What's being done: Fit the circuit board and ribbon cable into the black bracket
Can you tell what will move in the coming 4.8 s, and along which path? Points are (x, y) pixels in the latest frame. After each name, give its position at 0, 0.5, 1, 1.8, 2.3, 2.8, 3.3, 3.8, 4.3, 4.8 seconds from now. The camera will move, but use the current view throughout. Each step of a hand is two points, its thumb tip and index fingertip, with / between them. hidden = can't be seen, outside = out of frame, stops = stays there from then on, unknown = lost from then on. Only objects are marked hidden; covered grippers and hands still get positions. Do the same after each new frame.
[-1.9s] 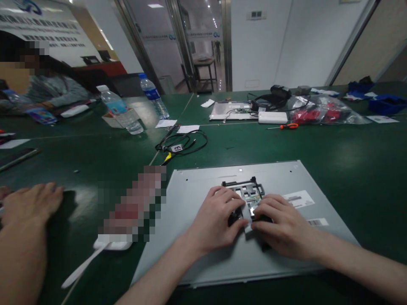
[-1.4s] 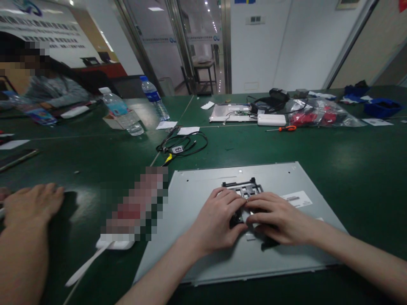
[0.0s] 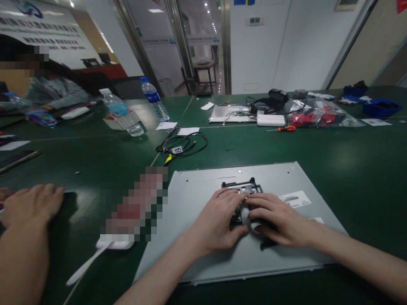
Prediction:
left hand: (248, 231)/(253, 200) (249, 231)/(250, 207) (247, 229)/(251, 208) (248, 227)/(251, 206) (250, 225)/(253, 204) (250, 231)/(250, 207) (247, 221)/(249, 206) (246, 222)/(254, 202) (246, 223)/(254, 203) (248, 224)/(254, 199)
right hand: (260, 232)/(247, 223) (260, 233)/(248, 225) (259, 233)/(250, 230) (260, 229)/(247, 222) (260, 227)/(247, 220) (259, 227)/(245, 219) (259, 225)/(245, 218) (259, 224)/(244, 210) (259, 221)/(247, 205) (259, 221)/(249, 210)

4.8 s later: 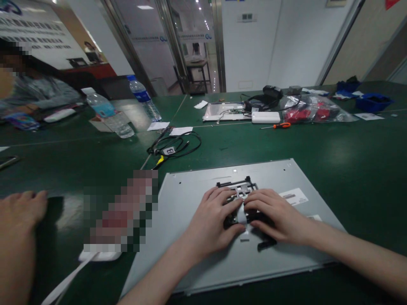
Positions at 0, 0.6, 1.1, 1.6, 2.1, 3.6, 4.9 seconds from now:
left hand: (243, 228)/(250, 201) (243, 229)/(245, 203) (245, 231)/(246, 204) (244, 228)/(246, 203) (244, 229)/(247, 202) (245, 226)/(246, 228) (243, 227)/(244, 223)
right hand: (255, 224)/(244, 213) (255, 225)/(241, 217) (255, 223)/(242, 213) (255, 230)/(243, 220) (256, 238)/(243, 234) (256, 241)/(244, 237) (258, 236)/(250, 235)

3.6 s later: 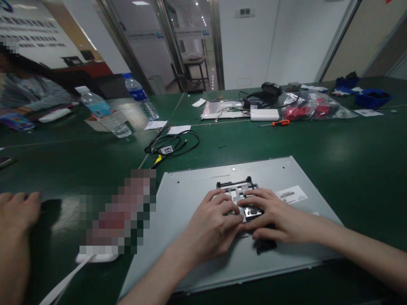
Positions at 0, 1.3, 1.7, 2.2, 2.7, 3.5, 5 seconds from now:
black plastic bracket: (244, 199) (246, 199) (247, 204) (249, 203) (250, 206) stops
left hand: (243, 225)/(245, 227) (242, 227)/(243, 223) (241, 229)/(243, 222) (245, 229)/(246, 220) (247, 231)/(248, 222) (246, 233)/(248, 224) (247, 237)/(244, 219)
right hand: (255, 241)/(243, 236) (257, 235)/(249, 234) (262, 206)/(258, 211) (266, 204)/(268, 208) (266, 205)/(265, 207) (265, 193)/(266, 200) (259, 206)/(252, 204)

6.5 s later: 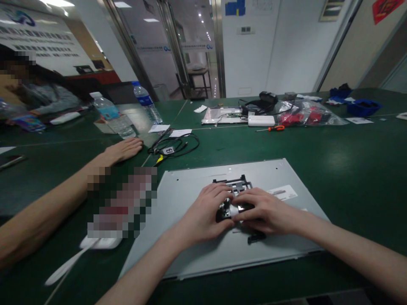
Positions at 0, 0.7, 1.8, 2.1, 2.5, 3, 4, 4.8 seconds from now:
grey metal display panel: (231, 214) (231, 214) (231, 214) (231, 214) (231, 214) (231, 214) (231, 214) (265, 208)
black plastic bracket: (240, 197) (241, 197) (241, 196) (241, 196) (241, 196) (240, 199) outside outside
left hand: (235, 224)/(238, 202) (239, 224)/(240, 198) (238, 228)/(242, 197) (237, 229)/(242, 196) (238, 229)/(242, 196) (239, 229)/(239, 192) (160, 251)/(151, 222) (202, 254)/(190, 215)
right hand: (244, 227)/(234, 224) (242, 227)/(233, 224) (245, 228)/(240, 227) (243, 230)/(238, 227) (244, 230)/(239, 228) (254, 202)/(248, 202) (302, 275)/(282, 240) (265, 262)/(252, 231)

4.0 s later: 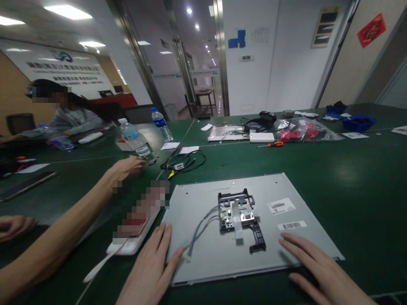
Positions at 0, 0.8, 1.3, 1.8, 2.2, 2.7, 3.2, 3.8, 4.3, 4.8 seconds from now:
grey metal display panel: (237, 223) (264, 217) (334, 198) (389, 182) (376, 176) (326, 200) (266, 220) (241, 223) (237, 223) (235, 226)
left hand: (179, 252)/(171, 227) (213, 254)/(203, 222) (251, 256)/(257, 235) (247, 256)/(252, 237) (242, 254)/(248, 236) (238, 246)/(243, 228) (221, 233)/(216, 213) (191, 230)/(194, 210) (225, 221)/(232, 209) (243, 213)/(241, 209)
right hand: (295, 274)/(278, 244) (263, 259)/(252, 234) (270, 207)/(283, 198) (351, 188)/(356, 198) (362, 195)/(363, 201) (266, 226)/(273, 211) unknown

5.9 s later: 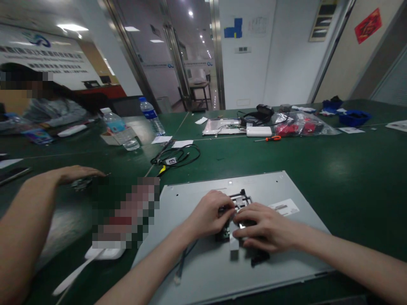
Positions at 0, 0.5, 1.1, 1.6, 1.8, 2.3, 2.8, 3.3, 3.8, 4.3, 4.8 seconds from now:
black plastic bracket: (241, 211) (241, 202) (240, 207) (241, 210) (239, 209) (239, 210) (241, 210) stops
left hand: (234, 211)/(234, 214) (233, 202)/(235, 202) (224, 241)/(232, 193) (220, 234)/(234, 197) (220, 231)/(234, 197) (230, 234)/(236, 211) (236, 236)/(238, 217) (236, 235)/(235, 207) (233, 215)/(228, 211) (231, 208)/(230, 211) (232, 210)/(230, 209)
right hand: (246, 246)/(236, 239) (245, 233)/(235, 229) (245, 240)/(236, 234) (244, 244)/(236, 237) (244, 242)/(235, 235) (244, 242)/(233, 236) (247, 229)/(238, 224) (250, 203)/(260, 210) (249, 202)/(259, 211) (255, 212)/(260, 216) (255, 214)/(259, 216)

